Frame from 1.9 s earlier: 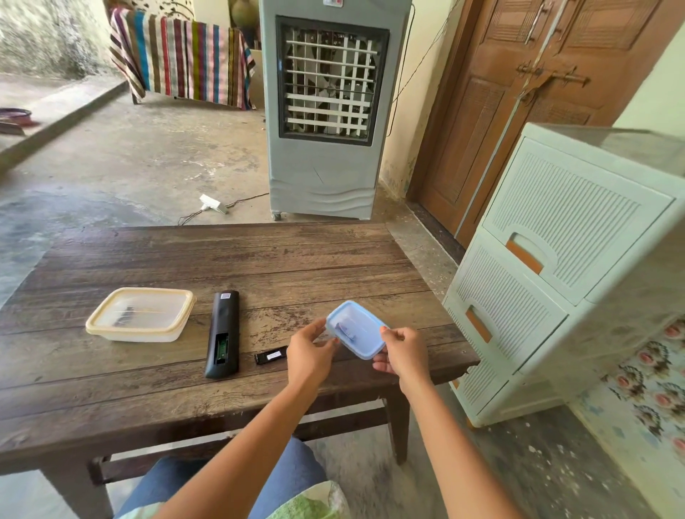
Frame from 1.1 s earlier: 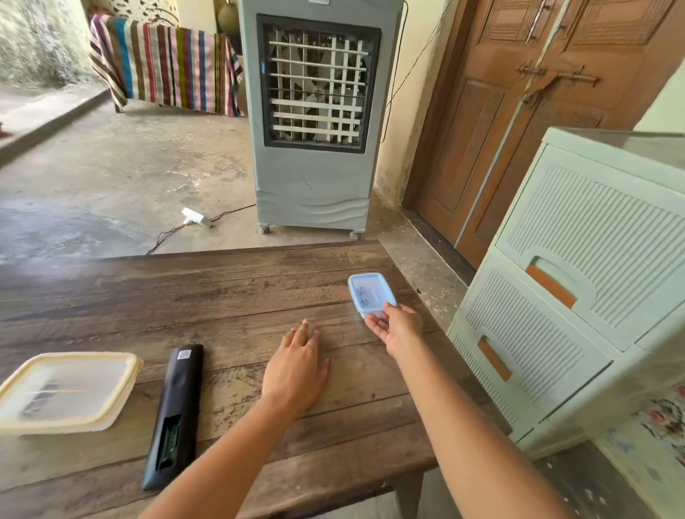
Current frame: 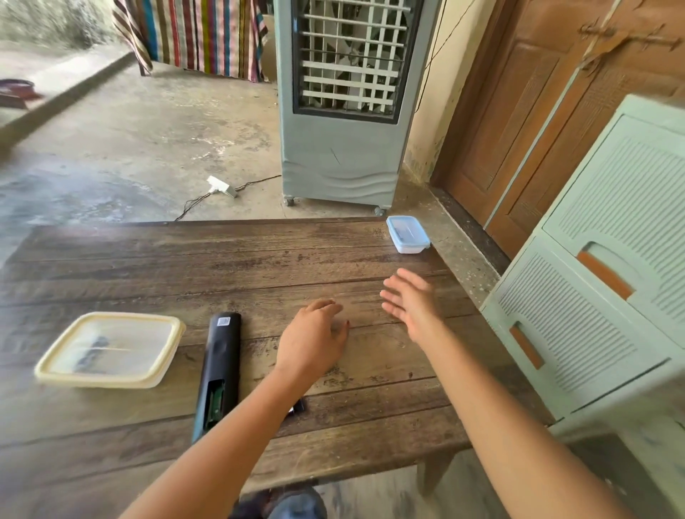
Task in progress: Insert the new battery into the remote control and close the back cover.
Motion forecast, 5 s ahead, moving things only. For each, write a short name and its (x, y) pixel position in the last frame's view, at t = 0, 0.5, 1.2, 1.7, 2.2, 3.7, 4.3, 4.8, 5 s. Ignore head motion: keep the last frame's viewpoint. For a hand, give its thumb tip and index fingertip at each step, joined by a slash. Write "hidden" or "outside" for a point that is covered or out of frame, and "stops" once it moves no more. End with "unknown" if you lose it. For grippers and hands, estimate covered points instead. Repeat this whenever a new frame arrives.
white plastic container: (112, 354) (112, 354) (112, 354) (17, 423) (24, 420) (29, 431) (22, 434) (33, 428) (37, 428)
clear yellow-rimmed lid: (110, 347) (110, 347) (110, 347) (10, 417) (15, 415) outside (46, 344) (31, 350) (31, 350)
left hand: (347, 315)/(342, 297) (246, 370)/(253, 348) (131, 392)/(137, 343) (29, 491)/(39, 444) (16, 478)/(54, 440) outside outside outside outside
right hand: (388, 281)/(394, 272) (281, 356)/(279, 339) (178, 406)/(177, 377) (66, 479)/(115, 372) (34, 481)/(96, 370) (29, 495)/(94, 377) (31, 490)/(84, 377) (48, 475)/(94, 368) (80, 461)/(98, 371)

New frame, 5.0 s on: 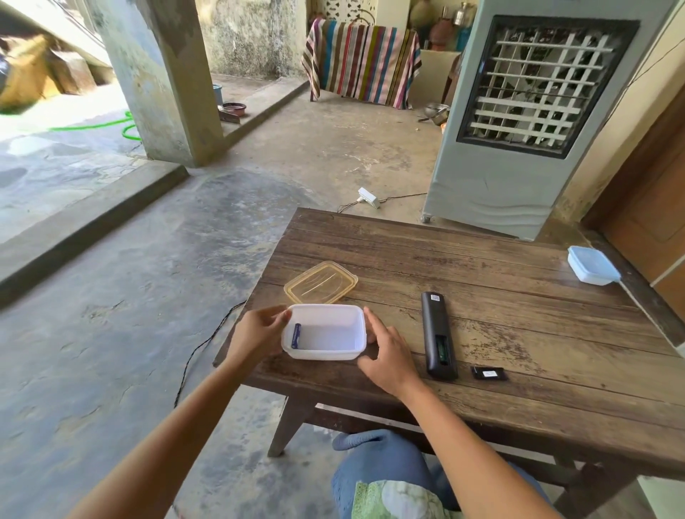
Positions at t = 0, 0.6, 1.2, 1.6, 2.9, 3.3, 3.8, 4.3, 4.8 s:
blue battery: (295, 335) (296, 341) (340, 302) (461, 329) (446, 348) (443, 345) hidden hidden hidden
left hand: (287, 310)/(286, 305) (291, 324)/(290, 316) (280, 318)/(272, 304) (414, 355)/(416, 328) (458, 373)/(431, 335) (459, 372)/(430, 332) (458, 377)/(430, 338) (428, 377)/(423, 331) (317, 356)/(295, 323)
right hand: (357, 357)/(366, 306) (311, 338)/(296, 336) (337, 308)/(337, 296) (463, 327)/(467, 316) (445, 347)/(441, 336) (441, 346)/(438, 337) (444, 336)/(446, 342) (444, 338)/(440, 339) (339, 338)/(322, 345)

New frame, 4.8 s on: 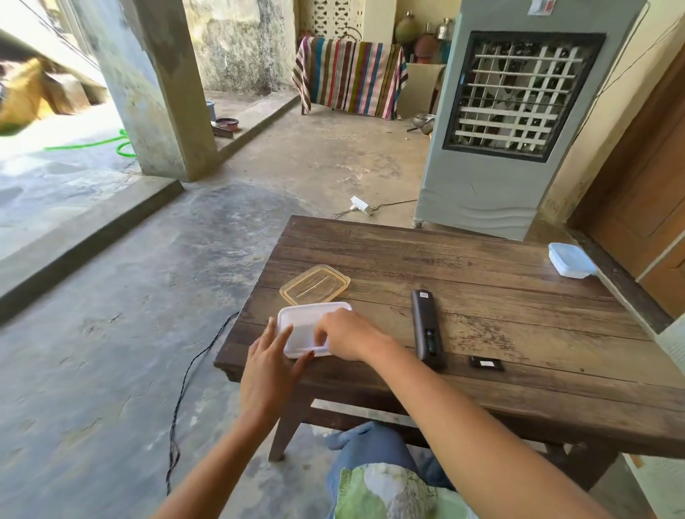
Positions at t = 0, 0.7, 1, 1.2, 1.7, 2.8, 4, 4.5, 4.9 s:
blue battery: hidden (303, 342) (301, 339) (303, 335) (366, 303) (431, 337) (431, 342) stops
left hand: (311, 352)/(290, 322) (306, 348)/(287, 320) (306, 349)/(287, 319) (304, 349)/(287, 320) (332, 353)/(309, 311) (445, 361)/(417, 320) stops
right hand: (332, 334)/(316, 342) (304, 339)/(299, 334) (308, 339)/(294, 330) (306, 335)/(294, 327) (365, 300)/(363, 290) (429, 346)/(425, 337) (426, 345)/(436, 342) (427, 331)/(441, 340) (429, 333)/(442, 341)

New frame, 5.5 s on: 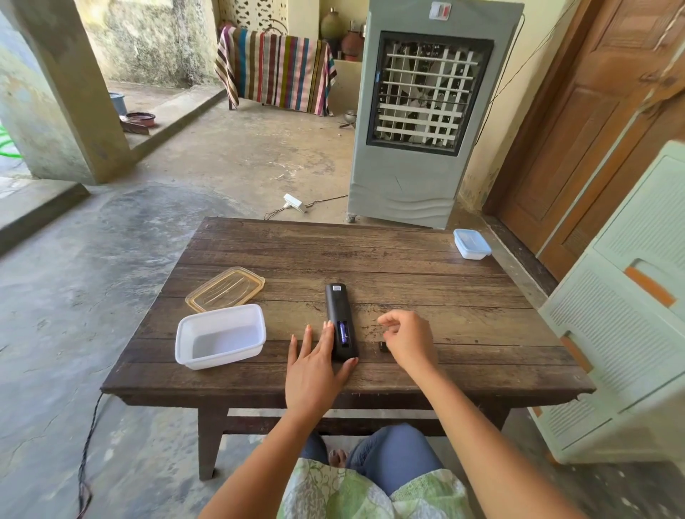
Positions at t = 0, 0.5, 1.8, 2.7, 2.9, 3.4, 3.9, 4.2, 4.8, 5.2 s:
black battery cover: (384, 346) (389, 349) (342, 334) stops
right hand: (388, 330)/(379, 318) (383, 348)/(382, 327) (352, 340)/(345, 339) (345, 345)/(340, 329) (341, 346)/(341, 328) (340, 349)/(354, 336) (343, 342)/(354, 335) (339, 337)/(350, 336) (335, 308)/(353, 335) (339, 327)/(356, 327)

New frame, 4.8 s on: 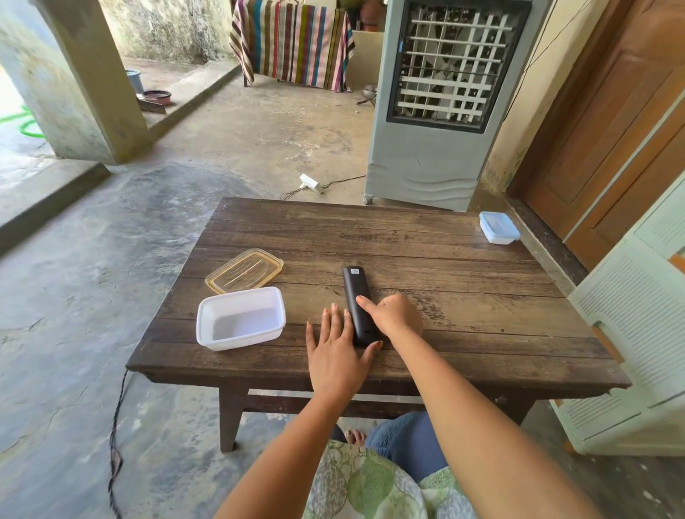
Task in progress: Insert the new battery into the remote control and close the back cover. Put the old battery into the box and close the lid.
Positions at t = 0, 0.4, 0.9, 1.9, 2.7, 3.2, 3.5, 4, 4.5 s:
white plastic container: (241, 318) (241, 318) (241, 318) (241, 318) (241, 318) (241, 318) (241, 318) (240, 319) (272, 312)
clear yellow-rimmed lid: (244, 272) (244, 272) (244, 272) (244, 272) (250, 269) (237, 254) (246, 242) (238, 312) (271, 309)
black remote control: (361, 305) (364, 304) (370, 300) (380, 276) stops
left hand: (377, 335)/(344, 301) (374, 338)/(351, 304) (366, 339)/(351, 294) (378, 305)/(372, 279) (264, 276)/(252, 261) (237, 264)/(249, 251) (220, 223)/(232, 211) (228, 286)/(224, 291) (244, 304)/(237, 308)
right hand: (356, 293)/(374, 320) (360, 312)/(376, 312) (369, 308)/(380, 302) (392, 291)/(394, 287) (315, 298)/(316, 294) (287, 300)/(294, 294) (276, 265)/(296, 246) (266, 304)/(280, 303) (284, 288)/(287, 289)

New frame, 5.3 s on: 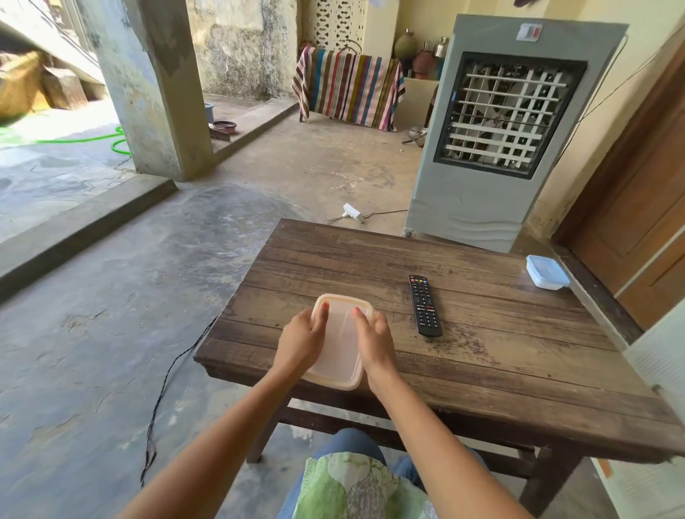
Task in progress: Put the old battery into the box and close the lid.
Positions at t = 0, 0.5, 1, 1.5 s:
white plastic container: (338, 344) (323, 340) (317, 333) (271, 320)
clear yellow-rimmed lid: (338, 340) (323, 337) (317, 330) (269, 316)
left hand: (325, 300)/(325, 328) (302, 307)/(303, 314) (295, 317)/(294, 324) (262, 313)/(239, 313)
right hand: (355, 307)/(355, 317) (351, 314)/(342, 331) (345, 304)/(348, 318) (295, 328)/(298, 330)

